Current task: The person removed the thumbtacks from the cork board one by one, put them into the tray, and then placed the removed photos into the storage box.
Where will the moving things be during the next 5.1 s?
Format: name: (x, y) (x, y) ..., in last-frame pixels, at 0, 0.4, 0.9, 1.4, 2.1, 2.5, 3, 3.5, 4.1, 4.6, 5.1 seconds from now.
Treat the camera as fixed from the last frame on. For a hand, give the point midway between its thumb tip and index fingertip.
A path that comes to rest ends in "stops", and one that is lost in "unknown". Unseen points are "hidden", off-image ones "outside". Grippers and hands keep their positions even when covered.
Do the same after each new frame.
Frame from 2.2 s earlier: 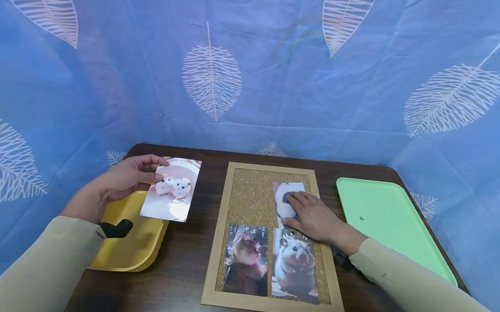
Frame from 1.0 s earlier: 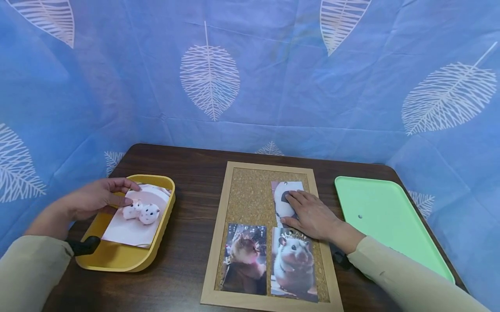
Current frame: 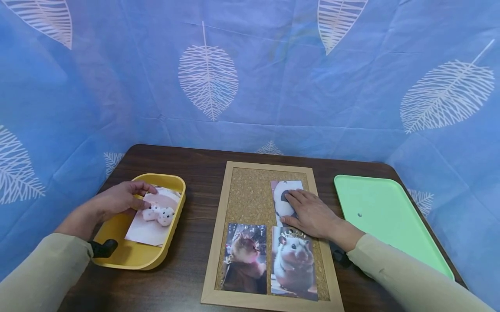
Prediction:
left hand: (159, 201) (157, 207) (152, 206) (178, 191) (248, 187) (277, 196) (289, 201) (290, 206) unknown

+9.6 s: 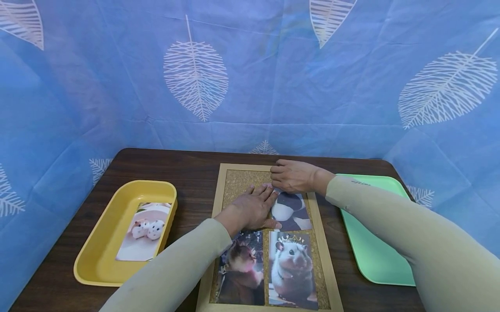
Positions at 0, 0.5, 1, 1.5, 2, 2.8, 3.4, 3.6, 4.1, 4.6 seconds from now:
small metal thumbtack: hidden hidden hidden (286, 179) (305, 181) (357, 191) (369, 210) (369, 214) stops
right hand: (284, 185) (285, 184) (286, 181) (294, 178) (313, 175) (368, 184) (382, 206) (380, 208) (381, 210) (376, 209)

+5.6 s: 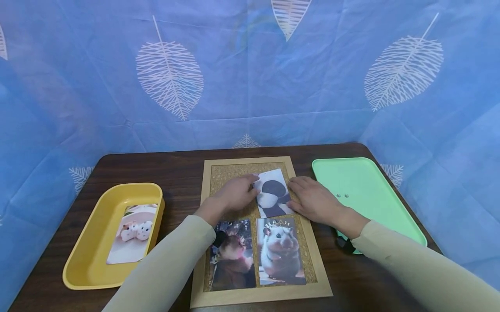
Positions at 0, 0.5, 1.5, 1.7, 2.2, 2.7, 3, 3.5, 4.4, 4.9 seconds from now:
panda photo: (273, 193) (273, 193) (272, 194) (272, 194) (272, 193) (270, 191) (266, 192) (265, 190) (252, 191) (247, 189)
left hand: (265, 183) (258, 179) (256, 176) (259, 174) (263, 174) (267, 181) (264, 183) (262, 183) (249, 180) (245, 177)

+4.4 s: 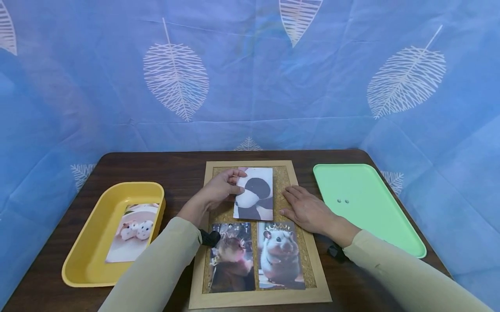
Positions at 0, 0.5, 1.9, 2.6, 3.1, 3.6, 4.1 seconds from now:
panda photo: (254, 193) (250, 191) (179, 191) (136, 207) (114, 219) (117, 228) (125, 230)
left hand: (252, 183) (248, 180) (178, 179) (136, 194) (116, 206) (122, 213) (130, 216)

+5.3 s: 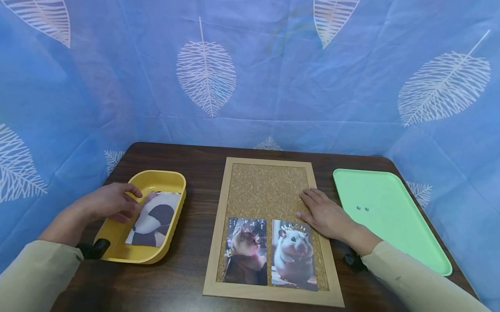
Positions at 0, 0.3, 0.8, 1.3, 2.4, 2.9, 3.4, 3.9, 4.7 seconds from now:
left hand: (145, 203) (151, 199) (191, 206) (236, 233) (248, 243) (247, 244) (240, 244) stops

